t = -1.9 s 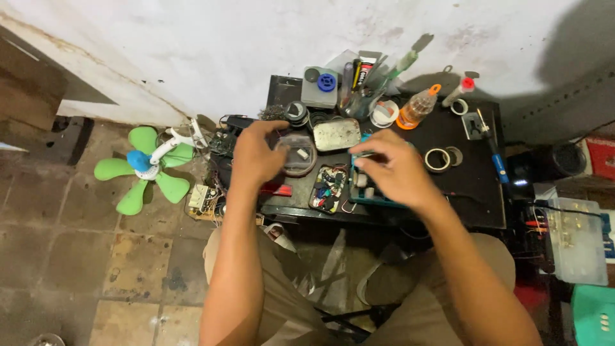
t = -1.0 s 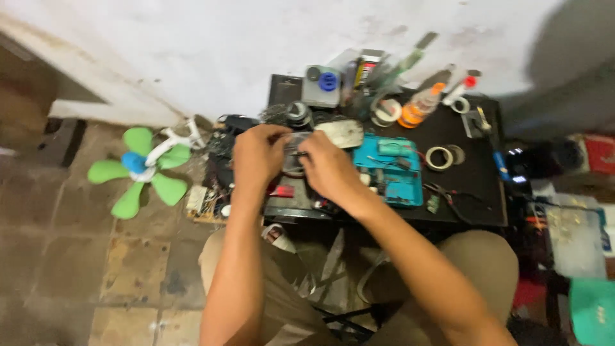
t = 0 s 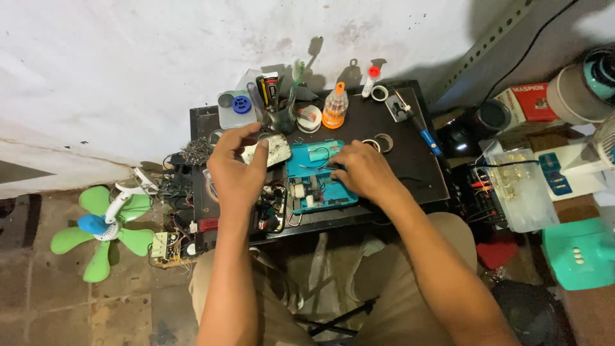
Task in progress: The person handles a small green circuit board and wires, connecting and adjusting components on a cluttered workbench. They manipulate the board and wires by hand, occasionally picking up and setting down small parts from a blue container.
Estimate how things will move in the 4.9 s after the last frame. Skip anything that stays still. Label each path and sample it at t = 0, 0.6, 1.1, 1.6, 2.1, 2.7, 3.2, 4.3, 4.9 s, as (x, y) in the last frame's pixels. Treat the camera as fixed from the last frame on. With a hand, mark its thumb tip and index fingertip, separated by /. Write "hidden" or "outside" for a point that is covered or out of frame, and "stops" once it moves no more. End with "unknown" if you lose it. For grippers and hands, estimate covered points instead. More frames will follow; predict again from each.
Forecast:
small blue circuit board with wires: hidden hidden (339, 160) (338, 155) (340, 151) (333, 154) (334, 153) (329, 149) (327, 153)
left hand: (262, 143)/(258, 127) (278, 143)/(279, 128) (279, 147)/(280, 133) (293, 155)/(293, 142) (304, 159)/(306, 150) (322, 161)/(330, 149) (327, 155)/(330, 150) (328, 155)/(323, 156) (324, 152)/(319, 154)
right hand: (337, 176)/(335, 166) (335, 167)/(334, 163) (336, 165)/(334, 161) (334, 166)/(334, 157) (335, 155)/(332, 151) (331, 159)/(326, 155) (334, 141)/(331, 142) (334, 137)/(329, 145) (331, 158)/(328, 152)

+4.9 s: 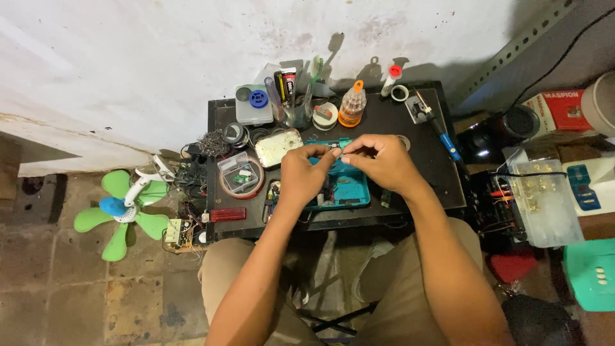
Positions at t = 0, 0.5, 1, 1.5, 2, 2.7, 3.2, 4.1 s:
left hand: (337, 150)/(332, 152) (332, 147)/(336, 148) (332, 152)/(331, 147) (334, 152)/(331, 146) (332, 151)/(329, 146) (340, 165)/(341, 152) (326, 154)/(325, 137) (330, 160)/(332, 144)
right hand: (344, 157)/(341, 151) (351, 150)/(348, 147) (347, 154)/(347, 147) (344, 152)/(344, 148) (345, 154)/(349, 140) (343, 150)/(342, 144) (343, 144)/(342, 137) (339, 145)/(339, 140)

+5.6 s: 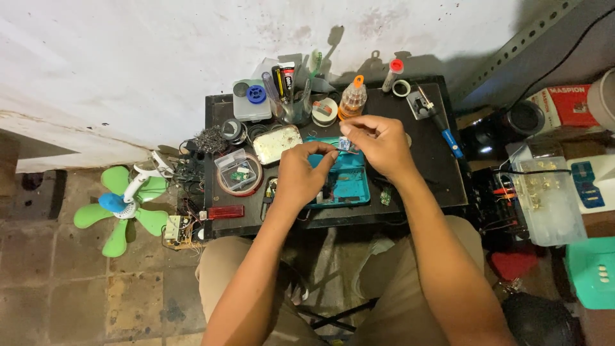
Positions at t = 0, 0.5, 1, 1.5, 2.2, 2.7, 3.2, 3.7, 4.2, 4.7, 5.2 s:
left hand: (335, 154)/(336, 151) (334, 152)/(338, 151) (328, 153)/(335, 154) (331, 151)/(334, 145) (330, 150)/(335, 149) (340, 150)/(333, 137) (329, 146)/(328, 145) stops
right hand: (343, 128)/(343, 123) (348, 126)/(345, 128) (352, 154)/(340, 122) (344, 151)/(338, 126) (339, 153)/(336, 126) (336, 153)/(339, 132) (333, 151)/(337, 132) (335, 152)/(336, 134) (335, 155)/(336, 136) (333, 155)/(334, 135) (334, 149)/(334, 133)

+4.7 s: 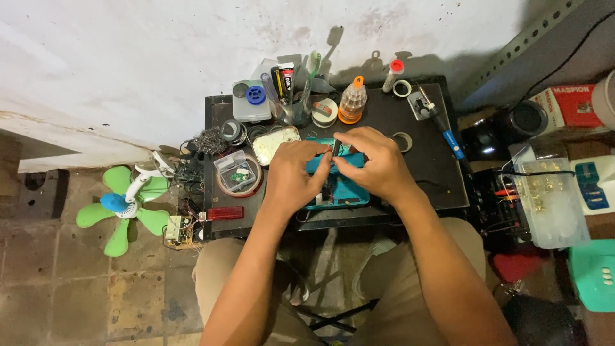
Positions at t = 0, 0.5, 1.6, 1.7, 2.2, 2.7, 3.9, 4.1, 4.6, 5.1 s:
small blue circuit board with wires: (336, 147) (336, 144) (331, 140) (332, 138) (330, 145) (348, 144) (351, 157) (347, 158) (344, 160) (342, 150)
left hand: (330, 155)/(331, 149) (329, 152)/(329, 148) (328, 151)/(323, 137) (330, 152)/(323, 134) (330, 155)/(326, 137) (315, 151)/(318, 136) (303, 141)/(301, 126) (306, 142)/(303, 126) (302, 141)/(298, 122) (326, 147)/(313, 115)
right hand: (334, 156)/(334, 136) (334, 150)/(334, 134) (343, 145)/(334, 132) (340, 144)/(335, 132) (339, 147)/(331, 139) (351, 144)/(343, 133) (353, 163)/(345, 153) (347, 159)/(350, 152) (350, 163)/(351, 162) (342, 142)/(340, 139)

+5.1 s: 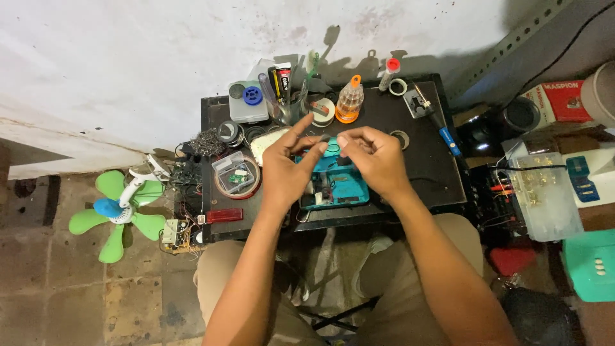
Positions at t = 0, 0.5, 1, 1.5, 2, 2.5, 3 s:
small blue circuit board with wires: (341, 149) (341, 151) (346, 151) (357, 147) (357, 146) (359, 150) (351, 145)
left hand: (325, 146)/(311, 114) (336, 159)/(333, 123) (329, 154)/(330, 123) (330, 152)/(333, 143) (329, 154)/(333, 147) (330, 156)/(332, 150) (324, 153)/(325, 149)
right hand: (341, 140)/(339, 138) (343, 146)/(342, 140) (353, 147)/(346, 138) (365, 142)/(357, 132) (365, 143)/(356, 134) (361, 144)/(354, 136) (356, 140)/(354, 136)

